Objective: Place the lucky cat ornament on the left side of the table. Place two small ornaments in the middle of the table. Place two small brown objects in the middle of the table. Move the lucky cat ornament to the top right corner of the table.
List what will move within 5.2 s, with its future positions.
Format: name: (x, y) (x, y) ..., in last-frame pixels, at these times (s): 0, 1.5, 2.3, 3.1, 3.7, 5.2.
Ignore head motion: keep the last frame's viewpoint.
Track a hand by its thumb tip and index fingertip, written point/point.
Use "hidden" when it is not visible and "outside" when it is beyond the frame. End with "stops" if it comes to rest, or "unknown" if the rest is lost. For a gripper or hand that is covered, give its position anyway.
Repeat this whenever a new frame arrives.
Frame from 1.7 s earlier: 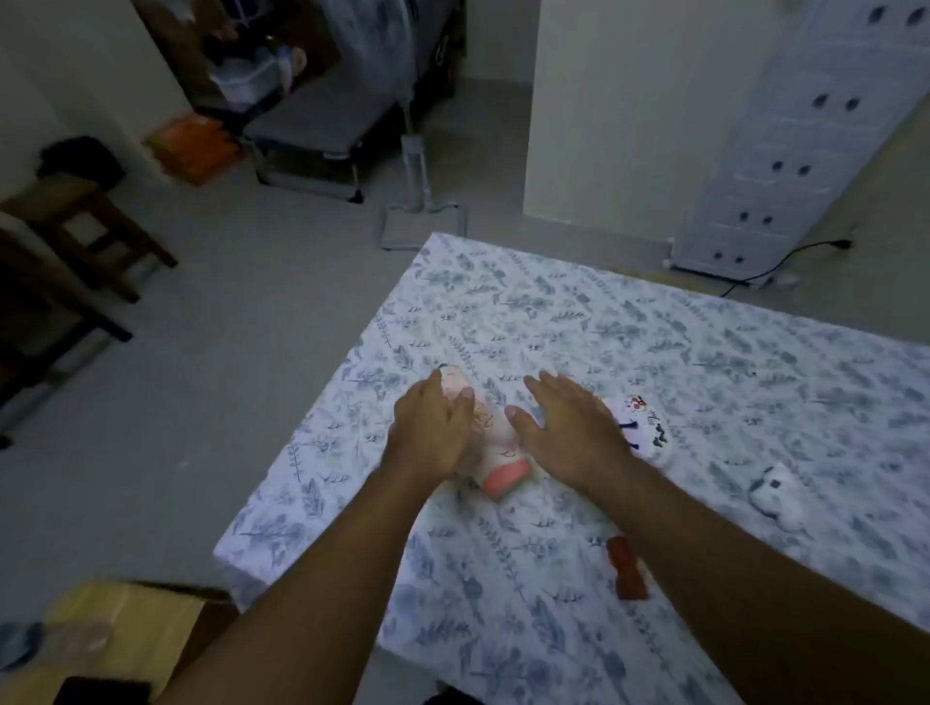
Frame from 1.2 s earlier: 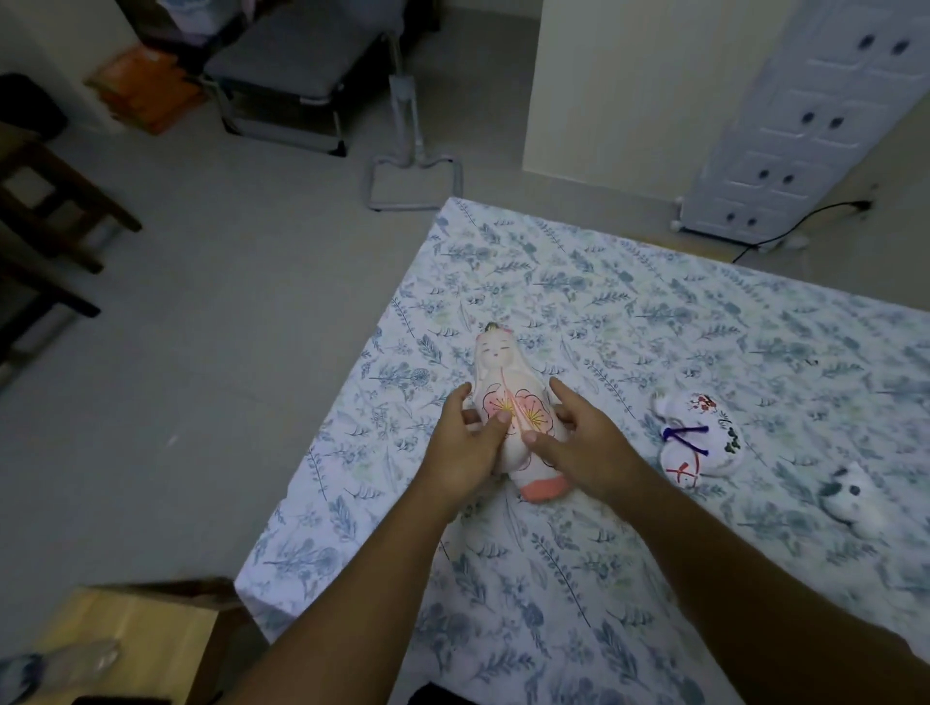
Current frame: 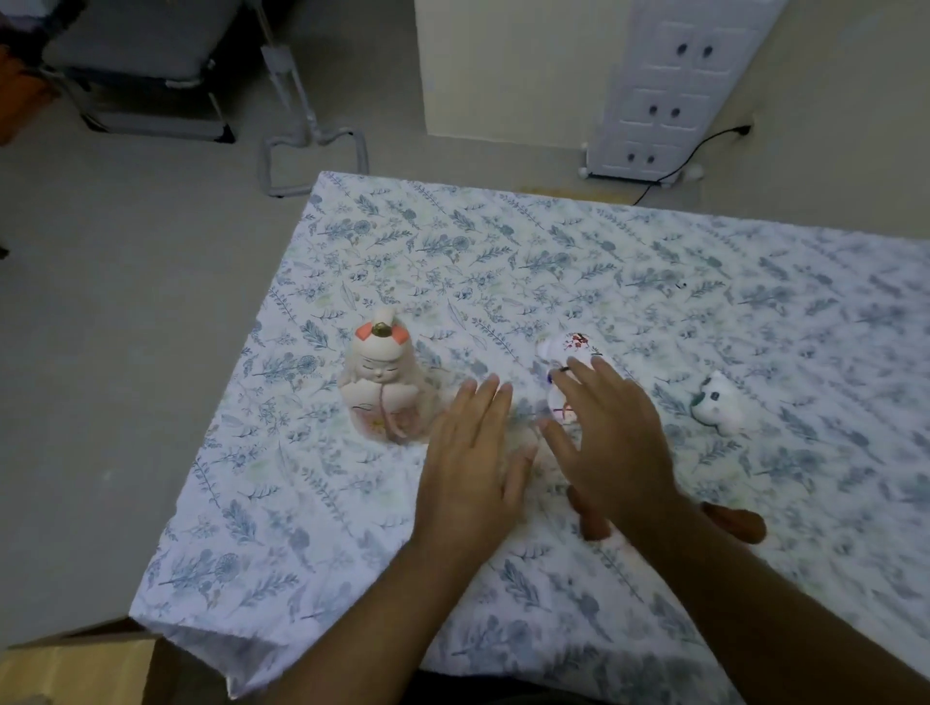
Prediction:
large white and pink lucky cat ornament: (384, 382) (384, 382) (384, 382) (384, 382) (384, 382) outside
small brown figurine: (589, 515) (589, 515) (604, 487) (592, 488) hidden hidden
small brown figurine: (734, 522) (734, 522) (705, 520) (668, 507) hidden hidden
left hand: (533, 434)/(510, 380) (634, 442)/(593, 389) (644, 508)/(619, 476) (638, 524)/(627, 508) (519, 483)/(482, 433) outside
right hand: (555, 417)/(571, 373) (677, 450)/(696, 398) (679, 544)/(692, 513) (653, 523)/(650, 491) (553, 472)/(559, 416) outside

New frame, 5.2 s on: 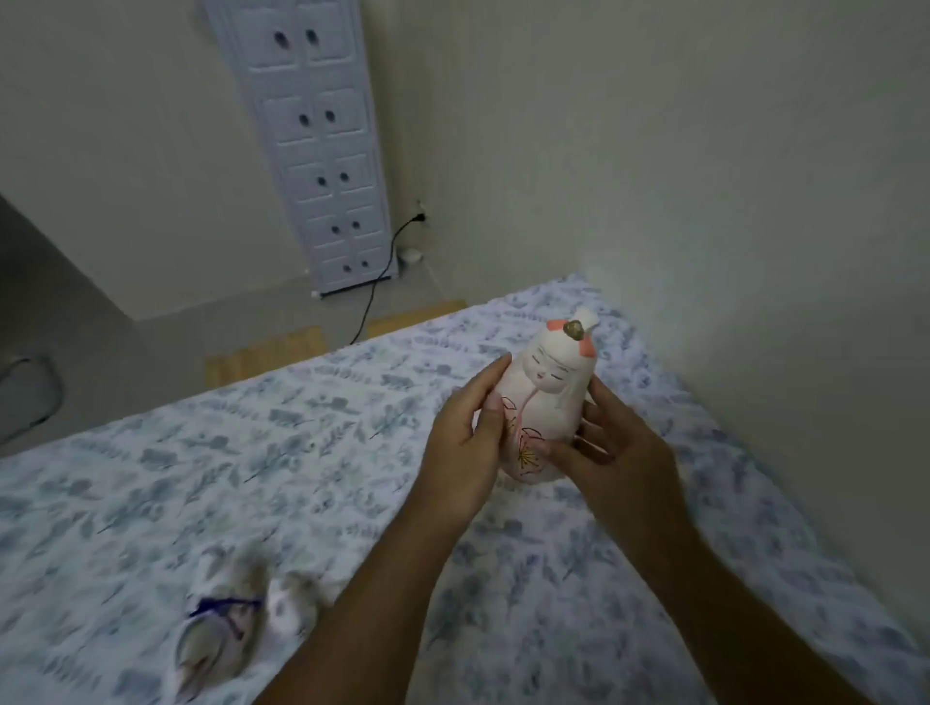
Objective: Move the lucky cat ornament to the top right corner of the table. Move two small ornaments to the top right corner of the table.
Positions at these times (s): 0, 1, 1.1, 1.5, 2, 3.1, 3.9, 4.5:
large white and pink lucky cat ornament: (545, 397) (639, 306) (635, 309) (628, 312) stops
white ornament with purple ribbon: (218, 622) (218, 622) (218, 622) (218, 622) (227, 606) (651, 387) stops
tiny white ceramic ornament: (292, 603) (292, 603) (292, 603) (292, 603) (292, 626) (678, 431) stops
left hand: (503, 382)/(514, 349) (612, 289)/(615, 272) (596, 297)/(593, 279) (363, 473)/(343, 438) (226, 642)/(187, 580) (655, 395)/(650, 382) (661, 406)/(641, 368) (371, 665)/(322, 592)
right hand: (546, 440)/(585, 361) (630, 324)/(664, 297) (628, 328)/(662, 301) (426, 482)/(439, 433) (288, 653)/(263, 587) (651, 439)/(677, 415) (646, 443)/(685, 425) (418, 651)/(432, 573)

